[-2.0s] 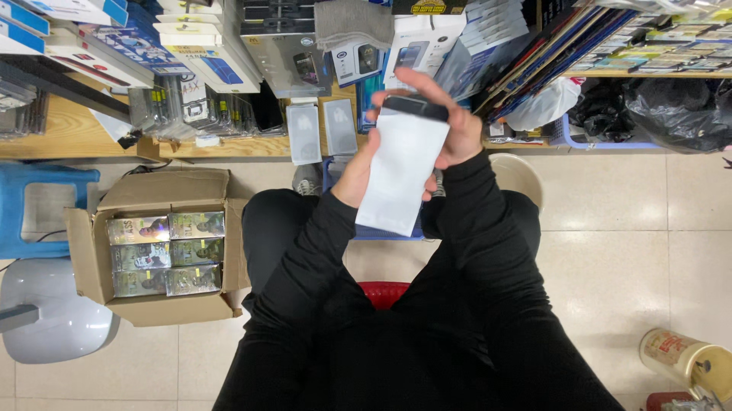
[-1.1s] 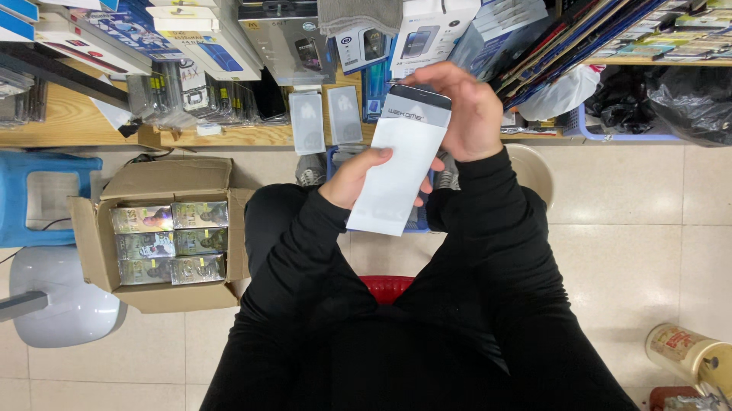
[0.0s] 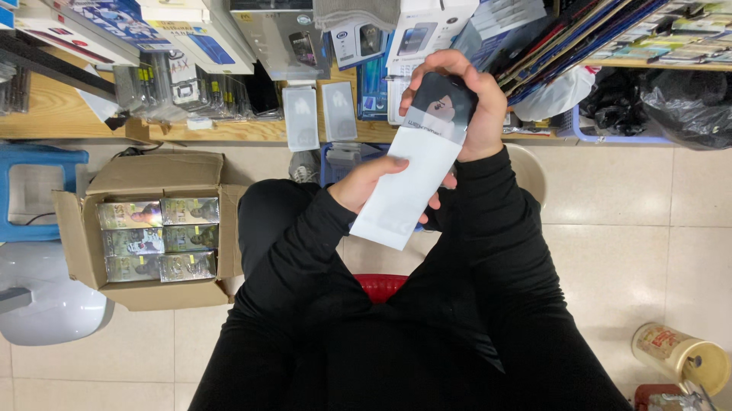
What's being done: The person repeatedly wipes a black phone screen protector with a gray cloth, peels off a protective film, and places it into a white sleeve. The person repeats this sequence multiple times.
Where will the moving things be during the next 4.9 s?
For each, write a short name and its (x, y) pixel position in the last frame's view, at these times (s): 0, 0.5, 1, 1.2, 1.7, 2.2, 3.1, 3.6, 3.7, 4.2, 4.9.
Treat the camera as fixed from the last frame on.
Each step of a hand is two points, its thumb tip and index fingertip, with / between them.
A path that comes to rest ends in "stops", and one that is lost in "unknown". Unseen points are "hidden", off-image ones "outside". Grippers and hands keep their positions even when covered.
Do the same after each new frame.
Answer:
black screen protector: (432, 126) (516, 82) (414, 136) (398, 154) (372, 134) (357, 124) (365, 131) (362, 128) (345, 117) (367, 133) (378, 146)
white sleeve: (407, 180) (405, 201) (378, 208) (364, 203) (337, 160) (325, 152) (331, 190) (329, 158) (315, 143) (344, 205) (350, 208)
left hand: (407, 167)/(449, 167) (416, 193)/(449, 201) (381, 129)/(442, 150) (375, 125)/(434, 144) (341, 105)/(405, 110) (324, 96)/(372, 87) (337, 103)/(376, 95) (337, 101)/(387, 102) (313, 91)/(372, 90) (339, 107)/(372, 96) (362, 123)/(382, 105)
right hand: (467, 77)/(429, 72) (597, 32)/(565, 17) (465, 57)/(413, 74) (434, 77)/(383, 95) (411, 127)/(411, 61) (368, 176)/(345, 118) (372, 187)/(342, 133) (371, 195)/(351, 134) (354, 221)/(323, 170) (371, 194)/(338, 141) (379, 166)/(374, 97)

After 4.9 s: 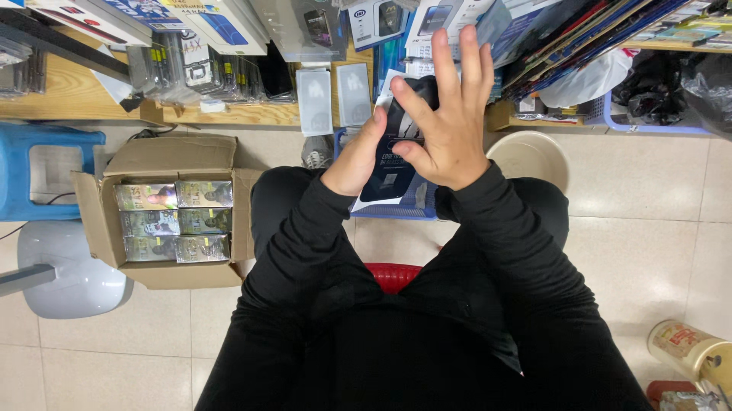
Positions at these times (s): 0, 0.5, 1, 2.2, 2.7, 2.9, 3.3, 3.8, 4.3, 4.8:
black screen protector: (397, 137) (388, 128) (387, 129) (331, 95) (376, 117) (376, 117) (376, 123) (368, 134) (372, 131) (361, 131)
white sleeve: (366, 201) (367, 198) (413, 169) (351, 177) (349, 140) (351, 141) (365, 202) (325, 85) (340, 145) (322, 58)
left hand: (382, 113)/(402, 93) (351, 104)/(414, 108) (353, 92)/(412, 102) (286, 72)/(352, 43) (331, 85)/(347, 41) (333, 87)/(353, 43) (331, 87)/(361, 47) (324, 106)/(361, 51) (330, 102)/(366, 49) (316, 100)/(351, 49)
right hand: (398, 159)/(396, 86) (418, 128)/(426, 55) (426, 149)/(421, 72) (401, 219)/(378, 172) (390, 238)/(371, 194) (390, 245)/(368, 199) (397, 244)/(372, 203) (463, 200)/(440, 142) (384, 278)/(355, 230) (424, 252)/(397, 195)

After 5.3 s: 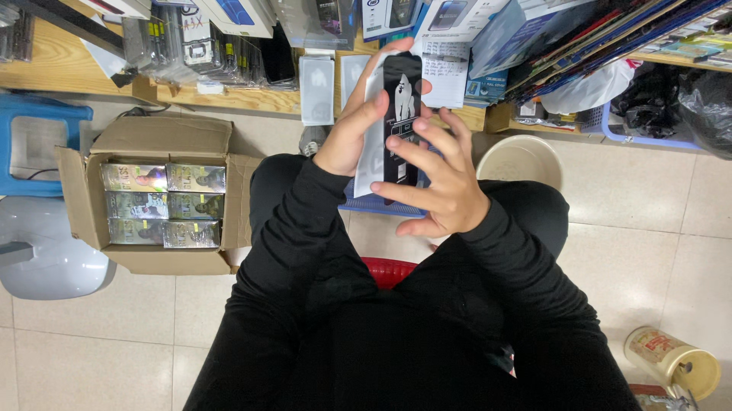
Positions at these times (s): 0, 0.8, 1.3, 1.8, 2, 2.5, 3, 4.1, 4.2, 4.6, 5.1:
black screen protector: (400, 123) (438, 144) (441, 135) (473, 123) (472, 125) (473, 124) (473, 125) (471, 124) (471, 125) (482, 115) (464, 122)
white sleeve: (373, 131) (427, 125) (424, 115) (400, 94) (399, 93) (399, 98) (398, 100) (401, 101) (401, 105) (404, 134) (413, 161)
left hand: (385, 101)/(412, 51) (450, 173)/(439, 66) (454, 167)/(426, 63) (432, 121)/(398, 49) (432, 120)/(400, 49) (430, 119)/(400, 54) (432, 121)/(403, 57) (431, 118)/(410, 61) (430, 117)/(410, 64) (408, 99)/(434, 103) (423, 116)/(465, 118)
right hand: (405, 241)/(374, 191) (488, 148)/(447, 103) (452, 139)/(441, 89) (546, 97)/(471, 61) (543, 93)/(470, 62) (541, 84)/(473, 60) (541, 89)/(469, 63) (540, 89)/(470, 64) (538, 88)/(472, 63) (556, 79)/(505, 35) (527, 78)/(481, 46)

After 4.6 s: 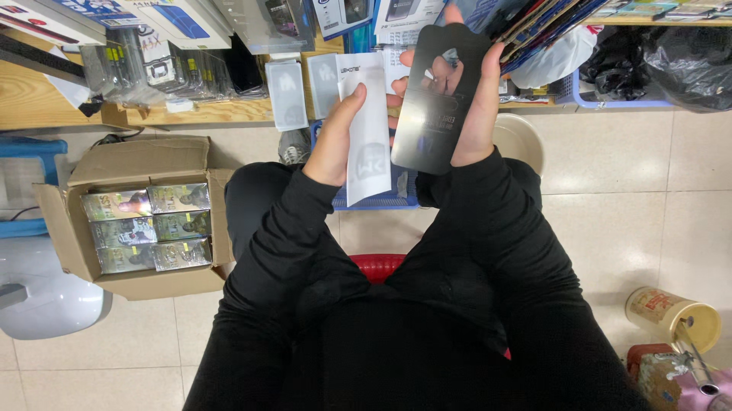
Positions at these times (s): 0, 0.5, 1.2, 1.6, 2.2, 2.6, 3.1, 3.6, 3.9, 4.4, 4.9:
black screen protector: (439, 99) (423, 109) (379, 139) (355, 132) (359, 119) (369, 140) (337, 99) (332, 103) (360, 127) (354, 92) (328, 91)
white sleeve: (366, 128) (379, 154) (350, 162) (325, 137) (335, 115) (351, 135) (305, 112) (308, 114) (347, 124) (338, 124) (305, 113)
gray cloth: hidden hidden outside outside (423, 72) (391, 84) (353, 127) (376, 124) (377, 90) (357, 106) (335, 142)
left hand: (364, 92)/(393, 93) (382, 108)/(424, 105) (342, 93)/(411, 98) (316, 88)/(384, 90) (323, 81)/(379, 65) (343, 93)/(372, 80) (285, 67)/(320, 25) (290, 65)/(322, 18) (342, 87)/(363, 43) (332, 90)/(344, 44) (280, 66)/(306, 26)
right hand: (503, 55)/(451, 16) (476, 57)/(429, 30) (396, 51)/(368, 45) outside (429, 80)/(466, 51) (372, 109)/(356, 96) (336, 173)/(320, 161) (394, 104)/(399, 92) (382, 83)/(398, 83) (358, 103)/(372, 104) (343, 143)/(351, 137)

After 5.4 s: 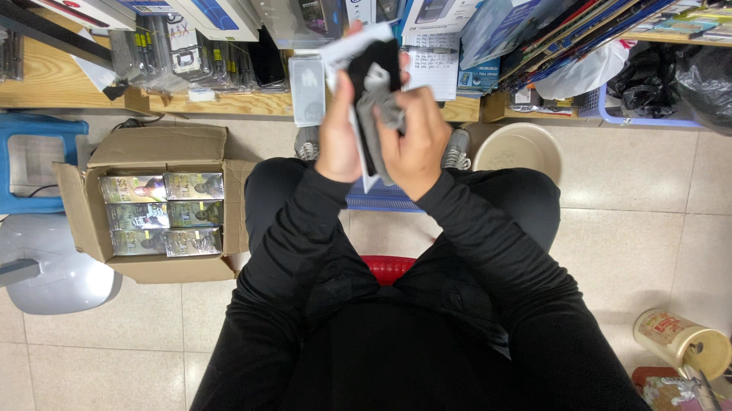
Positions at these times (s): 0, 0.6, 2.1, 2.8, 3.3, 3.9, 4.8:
black screen protector: (372, 97) (396, 154) (395, 136) (339, 91) (385, 144) (336, 84) (354, 97)
white sleeve: (358, 126) (387, 142) (379, 135) (318, 110) (368, 136) (312, 106) (328, 112)
gray cloth: (382, 120) (407, 91) (406, 87) (385, 145) (403, 71) (370, 122) (418, 80)
left hand: (344, 79)/(365, 42) (384, 104)/(395, 66) (380, 93)/(396, 57) (299, 54)/(323, 10) (371, 84)/(388, 57) (288, 48)/(337, 21) (311, 58)/(374, 37)
right hand: (384, 112)/(395, 110) (415, 81)/(427, 84) (411, 80)/(417, 77) (395, 133)/(394, 133) (376, 110)/(384, 87) (343, 176)/(344, 158) (432, 63)/(432, 66)

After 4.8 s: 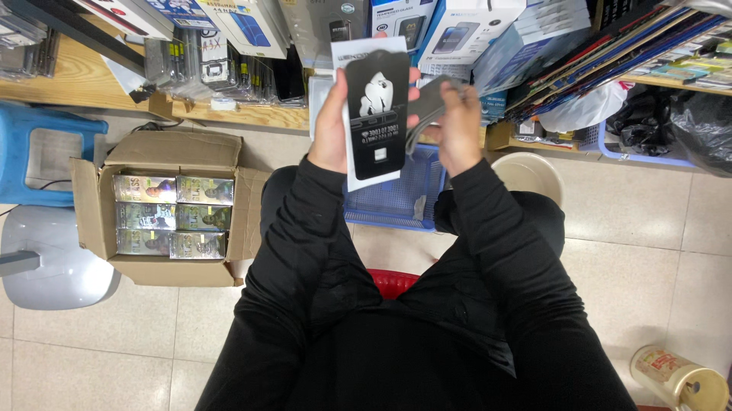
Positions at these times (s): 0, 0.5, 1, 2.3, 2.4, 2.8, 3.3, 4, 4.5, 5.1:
black screen protector: (377, 114) (396, 141) (394, 145) (473, 120) (474, 120) (491, 123) (509, 90) (492, 78) (482, 82) (460, 98)
white sleeve: (352, 126) (366, 151) (364, 161) (409, 117) (408, 115) (414, 119) (411, 112) (404, 120) (408, 121) (410, 129)
gray cloth: (432, 105) outside (411, 4) (411, 4) (411, 4) (411, 4) (411, 4) (411, 4) hidden hidden
left hand: (343, 77)/(399, 63) (366, 93)/(423, 84) (362, 93)/(430, 116) (405, 108)/(404, 103) (407, 111)/(405, 97) (408, 108)/(411, 99) (407, 112)/(405, 111) (403, 117)/(414, 114) (404, 120)/(416, 117) (423, 124)/(425, 123)
right hand: (446, 91)/(446, 93) (440, 9)/(442, 11) (471, 32)/(455, 32) (493, 110)/(490, 49) (508, 100)/(495, 45) (555, 76)/(504, 42) (590, 60)/(553, 27) (573, 56)/(545, 46) (561, 53)/(542, 49) (529, 59)/(549, 47)

